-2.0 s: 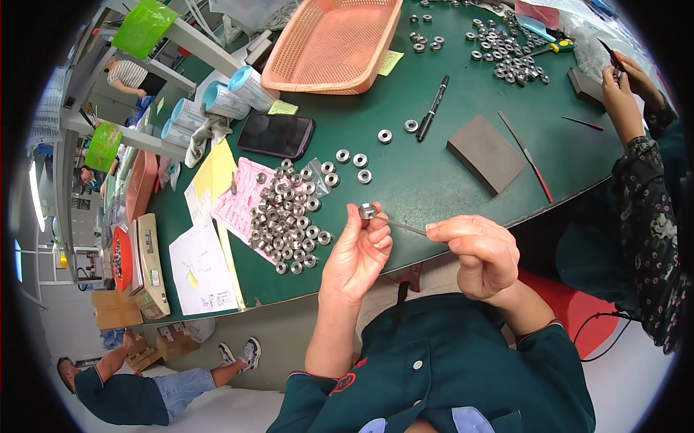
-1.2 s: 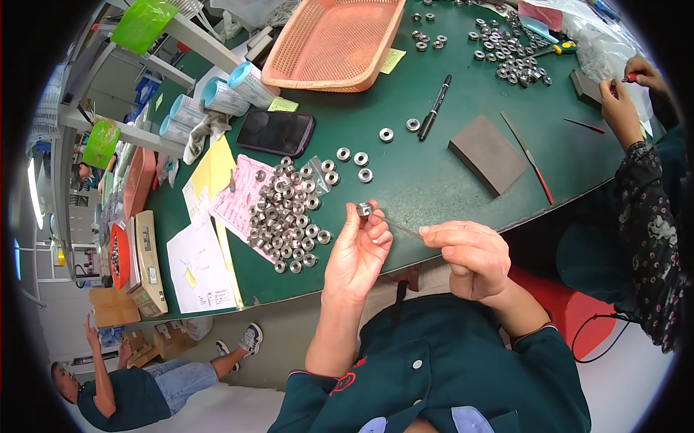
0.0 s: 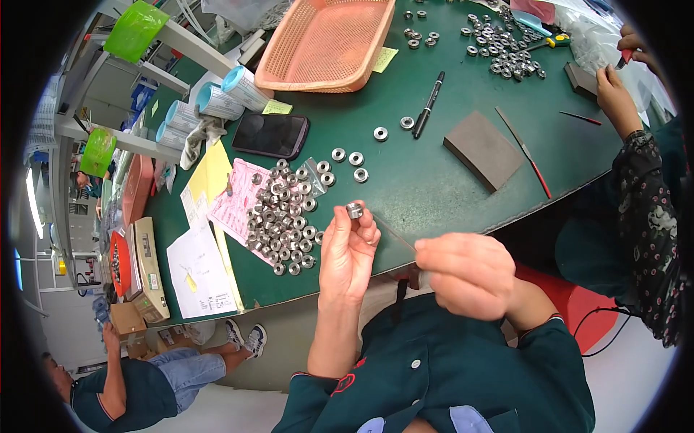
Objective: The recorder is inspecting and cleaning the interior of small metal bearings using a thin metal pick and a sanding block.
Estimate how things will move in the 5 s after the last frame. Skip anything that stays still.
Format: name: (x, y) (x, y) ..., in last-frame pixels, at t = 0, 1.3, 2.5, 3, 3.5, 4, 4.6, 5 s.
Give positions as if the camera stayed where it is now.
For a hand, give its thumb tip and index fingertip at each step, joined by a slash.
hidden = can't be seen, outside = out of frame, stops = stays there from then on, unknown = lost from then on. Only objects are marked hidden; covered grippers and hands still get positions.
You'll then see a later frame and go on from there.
small steel bearing: (355, 210) (371, 212) (359, 218) (371, 214) (423, 384) (393, 199) (377, 195) (373, 198)
thin metal pick with red handle: (402, 240) (409, 237) (466, 208) (418, 174) (402, 150) stops
gray sanding block: (484, 150) (484, 150) (484, 150) (484, 150) (484, 150) (488, 168) (443, 188) (438, 185)
left hand: (333, 208)/(357, 204) (347, 206)/(380, 202) (366, 230)/(357, 199) (376, 222)/(366, 200) (423, 360)/(416, 357) (391, 210)/(391, 183) (365, 203)/(377, 191) (354, 197)/(367, 195)
right hand: (433, 269)/(438, 275) (427, 268)/(438, 264) (504, 205)/(487, 205) (429, 222)/(428, 203) (476, 176)/(503, 124) (483, 197)/(507, 147) (441, 224)/(452, 171) (437, 222)/(450, 169)

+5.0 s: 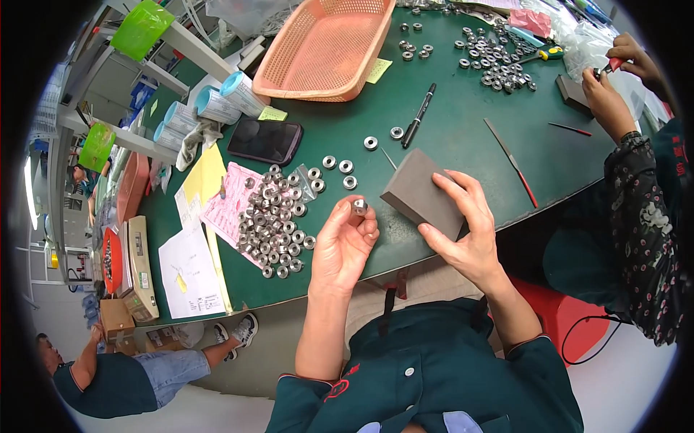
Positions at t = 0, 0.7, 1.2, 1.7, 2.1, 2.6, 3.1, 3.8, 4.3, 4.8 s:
small steel bearing: (360, 207) (359, 205) (366, 205) (368, 209) (372, 224) (361, 209) (367, 207) (368, 215) (368, 221) (367, 225)
gray sanding block: (424, 195) hidden hidden (423, 198) (434, 172) (417, 213) (409, 227) stops
left hand: (342, 205)/(354, 203) (346, 204)/(356, 192) (357, 209)/(364, 192) (353, 208)/(367, 195) (359, 219)/(375, 213) (351, 205)/(360, 201) (356, 204)/(363, 205) (358, 214)/(362, 214) (359, 220)/(361, 218) (357, 224)/(358, 221)

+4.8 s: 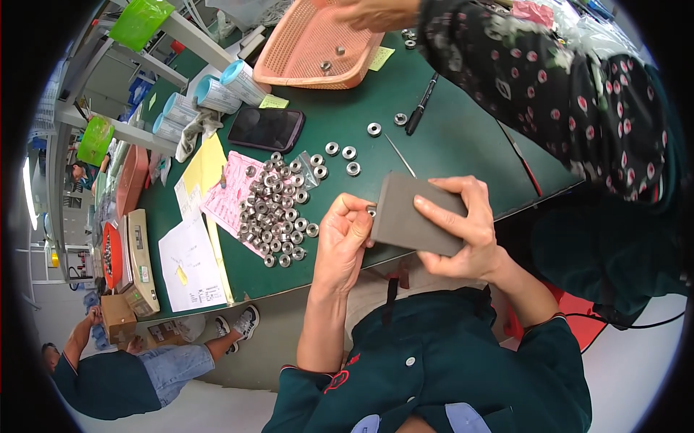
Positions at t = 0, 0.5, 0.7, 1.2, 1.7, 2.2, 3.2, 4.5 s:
gray sanding block: (418, 215) (431, 172) (424, 172) (419, 189) (427, 170) (455, 157) (449, 154) (412, 193)
left hand: (363, 210)/(363, 207) (357, 218)/(364, 219) (347, 209)/(361, 208) (344, 203)/(366, 203) (351, 209)/(364, 210) (371, 209)/(378, 206) (338, 196)/(361, 198) (350, 196)/(366, 208)
right hand: (425, 251)/(413, 205) (435, 208)/(434, 154) (432, 206)/(428, 155) (427, 224)/(422, 173) (431, 202)/(431, 153) (395, 221)/(399, 208) (444, 180)/(454, 131) (418, 228)/(406, 185)

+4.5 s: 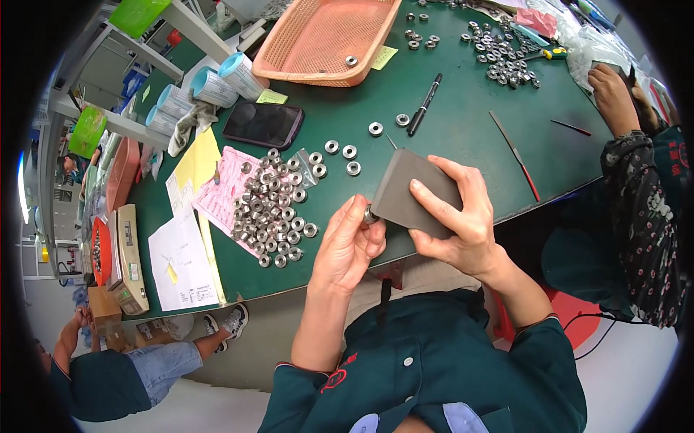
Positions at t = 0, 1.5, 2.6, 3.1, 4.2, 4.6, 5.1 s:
small steel bearing: (370, 214) (374, 214) (377, 209) (381, 216) hidden hidden (314, 71)
gray sanding block: (416, 195) (425, 199) (430, 197) (441, 188) (468, 165) (468, 168) (466, 171)
left hand: (352, 195)/(368, 208) (357, 203)/(379, 218) (362, 203)/(384, 218) (363, 206)/(385, 221) (345, 175)/(356, 197) (312, 51)/(315, 49) (344, 109)/(336, 110)
right hand: (419, 229)/(411, 186) (428, 233)/(419, 192) (429, 231)/(425, 187) (443, 220)/(439, 180) (456, 197)/(469, 151) (455, 202)/(470, 156) (460, 208)/(468, 160)

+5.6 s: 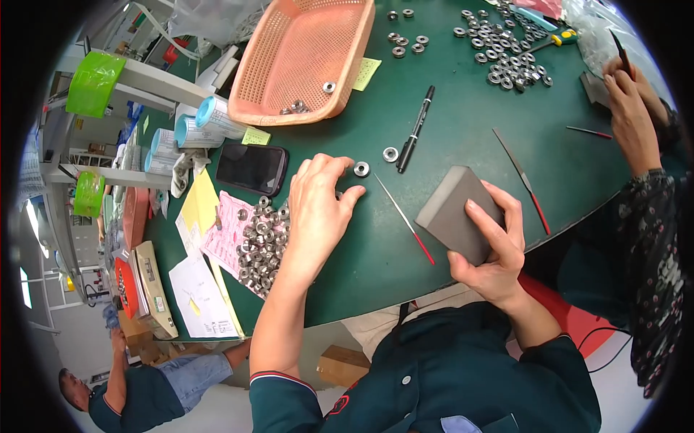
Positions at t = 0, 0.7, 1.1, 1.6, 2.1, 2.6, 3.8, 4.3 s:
gray sanding block: (460, 215) (464, 207) (461, 210) (430, 239) (425, 244) (422, 244) (397, 238) (408, 238)
small steel bearing: (361, 169) (356, 197) (356, 224) (375, 237) (377, 240) (379, 244) (346, 241) (356, 242)
left hand: (355, 191)/(346, 166) (354, 212)/(350, 183) (354, 235)/(350, 207) (372, 250)/(366, 225) (378, 252)/(366, 234) (381, 255)/(370, 240) (349, 252)/(333, 236) (362, 253)/(345, 235)
right hand: (456, 250)/(464, 202) (455, 240)/(468, 196) (455, 240)/(467, 197) (424, 274)/(422, 229) (415, 272)/(425, 226) (412, 272)/(422, 226) (392, 271)/(395, 220) (400, 267)/(407, 220)

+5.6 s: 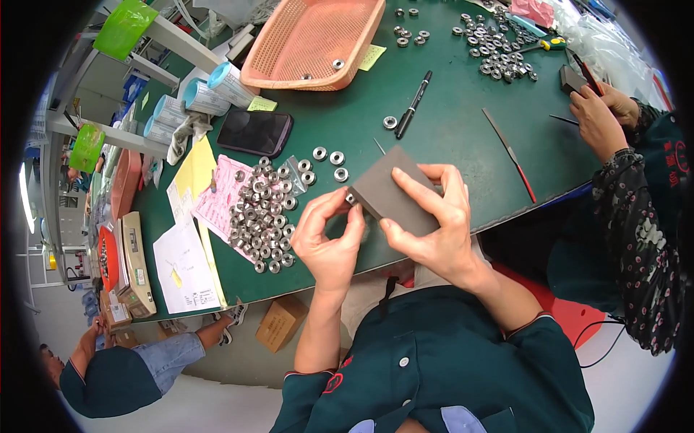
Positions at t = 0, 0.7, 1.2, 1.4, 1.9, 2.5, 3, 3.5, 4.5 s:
gray sanding block: (396, 194) (401, 172) (387, 190) (386, 192) (419, 163) (423, 178) (416, 184) (416, 204) (433, 204)
small steel bearing: (351, 198) (345, 203) (351, 205) (344, 203) (356, 199) (357, 210) (358, 200) (355, 211) (369, 212)
left hand: (355, 207)/(342, 192) (349, 215)/(336, 198) (355, 217)/(342, 198) (351, 212)/(337, 196) (351, 210)/(348, 188) (342, 205)/(351, 198) (345, 204)/(355, 190) (340, 208)/(349, 199) (366, 214)/(364, 199)
right hand: (389, 225)/(397, 174) (393, 200)/(404, 154) (378, 221)/(386, 171) (377, 223)/(384, 176) (417, 185)/(425, 142) (415, 206)/(426, 157) (411, 216)/(416, 163) (405, 241)/(410, 185) (420, 242)/(430, 184)

